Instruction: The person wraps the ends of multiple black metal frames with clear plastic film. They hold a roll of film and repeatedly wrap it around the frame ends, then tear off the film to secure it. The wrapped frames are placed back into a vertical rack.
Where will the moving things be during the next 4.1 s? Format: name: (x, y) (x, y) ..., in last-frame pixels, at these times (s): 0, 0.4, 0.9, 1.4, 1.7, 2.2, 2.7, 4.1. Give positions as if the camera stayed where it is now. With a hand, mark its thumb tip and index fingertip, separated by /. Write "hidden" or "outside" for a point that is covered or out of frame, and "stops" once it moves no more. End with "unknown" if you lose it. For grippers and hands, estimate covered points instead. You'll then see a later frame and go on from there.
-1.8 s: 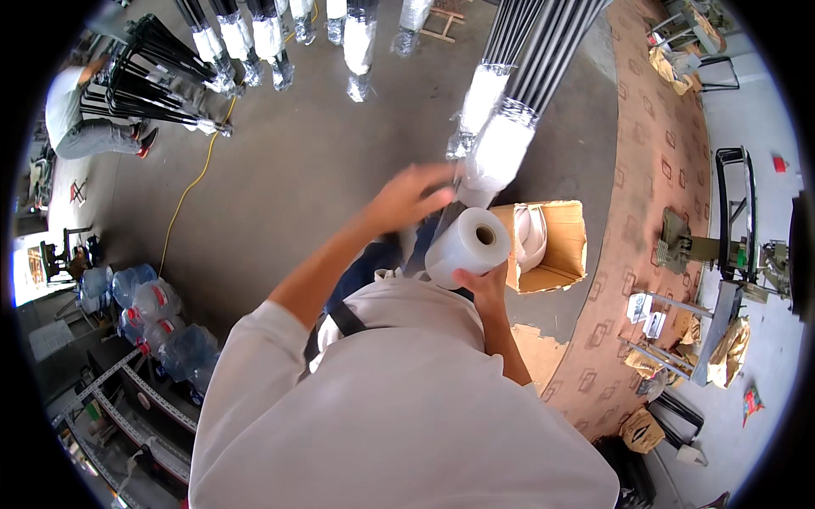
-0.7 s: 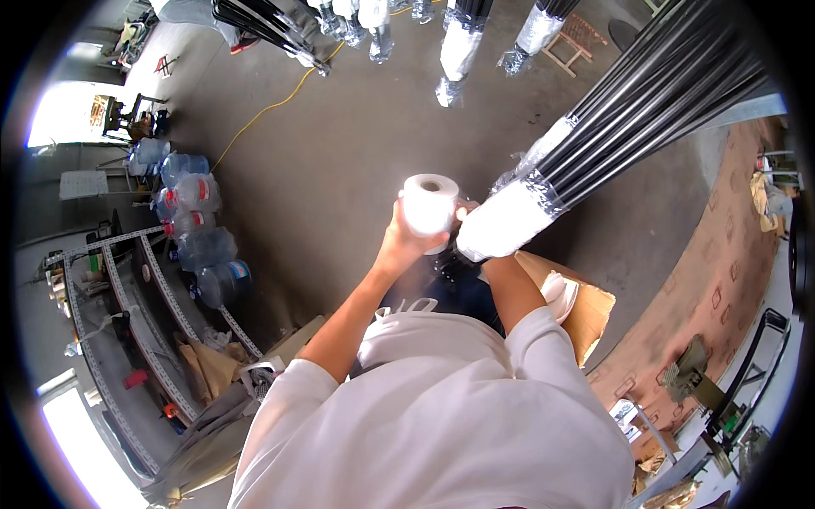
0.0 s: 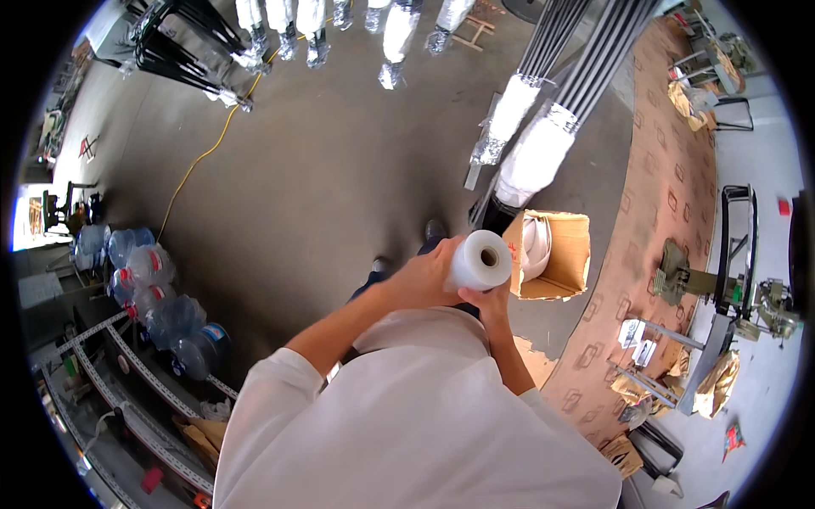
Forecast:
roll of clear plastic film: (480, 262) (505, 287) (410, 184) (393, 217) (417, 235) (475, 283) (477, 292) (429, 292)
bundle of black metal frames: (573, 102) (558, 103) (556, 96) (557, 102) (557, 102) (557, 102) (564, 113) (585, 99)
left hand: (465, 298)/(468, 238) (503, 197)/(507, 180) (480, 220)/(477, 180) (400, 246)/(386, 206) (426, 265)/(410, 214) (463, 313)/(454, 263) (504, 227)/(491, 189) (433, 319)/(424, 269)
right hand: (460, 290)/(486, 243) (507, 296)/(519, 265) (443, 187)/(430, 173) (417, 213)/(379, 197) (438, 207)/(411, 196) (494, 308)/(497, 282) (491, 306)/(504, 268) (447, 197)/(423, 195)

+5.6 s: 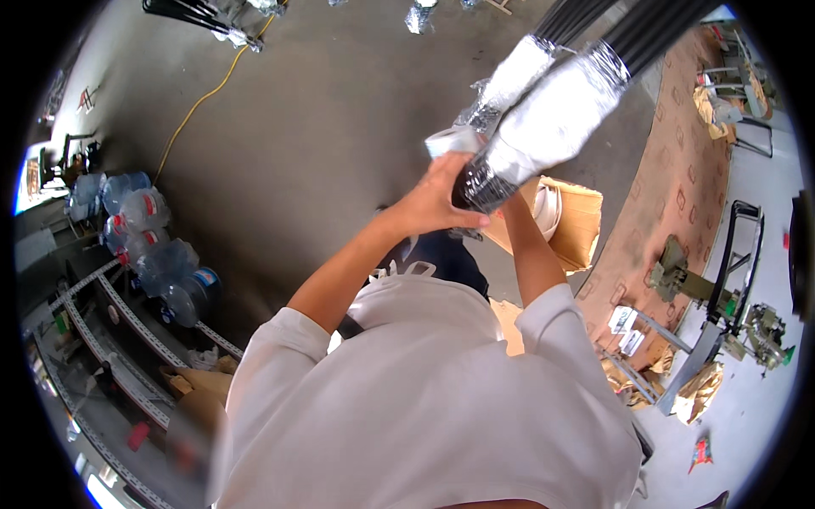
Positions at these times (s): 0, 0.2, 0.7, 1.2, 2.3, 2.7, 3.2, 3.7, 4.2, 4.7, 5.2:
roll of clear plastic film: (451, 144) (404, 162) (456, 253) (459, 245) (450, 270) (472, 280) (419, 156) (448, 143) (467, 159) (498, 177) (504, 202)
bundle of black metal frames: (605, 70) (592, 66) (598, 93) (580, 95) (570, 50) (577, 63) (570, 58) (539, 18) (524, 13) (566, 57) (560, 53)
left hand: (486, 219)/(476, 164) (471, 217)/(468, 153) (492, 236)/(487, 183) (501, 232)/(503, 179) (427, 297)/(468, 252) (442, 283)/(494, 261) (432, 187)/(411, 132) (419, 159)/(421, 139) (425, 158)/(427, 142) (478, 212)/(477, 165) (488, 203)/(482, 159)
right hand: (485, 156)/(478, 132) (465, 155)/(450, 134) (485, 214)/(462, 198) (467, 260)/(476, 224) (467, 284)/(463, 232) (514, 183)/(486, 156) (501, 189)/(480, 170) (457, 191)/(444, 164) (462, 194)/(454, 158) (502, 203)/(486, 155) (527, 207)/(505, 177)

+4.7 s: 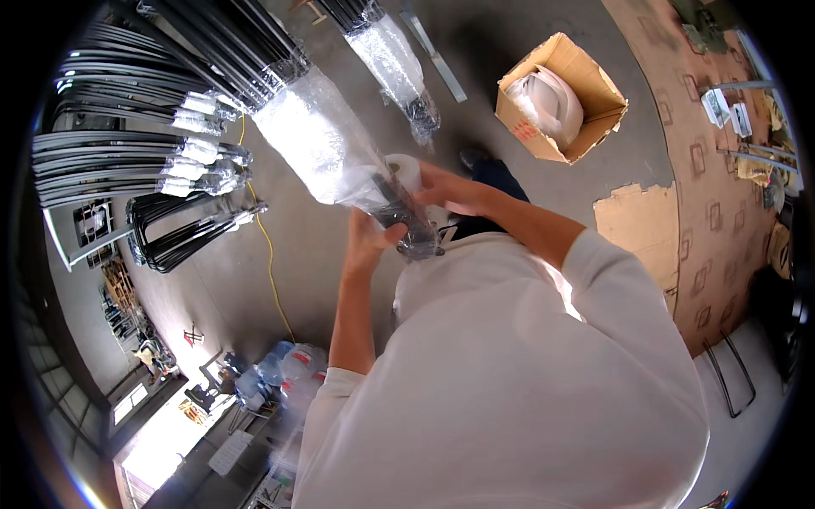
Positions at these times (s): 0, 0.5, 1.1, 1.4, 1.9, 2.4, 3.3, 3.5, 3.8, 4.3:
roll of clear plastic film: (404, 174) (454, 167) (478, 237) (484, 231) (503, 192) (484, 167) (387, 186) (389, 174) (406, 138) (456, 140)
bundle of black metal frames: (280, 89) (280, 88) (313, 70) (342, 77) (290, 83) (262, 90) (262, 90) (262, 90) (262, 90) (236, 118)
left hand: (403, 226)/(388, 181) (403, 211)/(386, 173) (412, 202)/(435, 194) (412, 217)/(428, 215) (401, 224)/(427, 204) (499, 208)/(425, 189) (419, 198)/(365, 184) (419, 191)/(365, 173) (422, 185)/(356, 170) (396, 200)/(346, 181)
right hand: (417, 195)/(388, 165) (469, 153)/(440, 144) (501, 255)/(473, 192) (507, 235)/(487, 180) (526, 189)/(511, 152) (519, 169)/(511, 132) (390, 157)/(393, 140) (377, 174)/(378, 148) (399, 142)/(400, 136) (428, 114)/(420, 114)

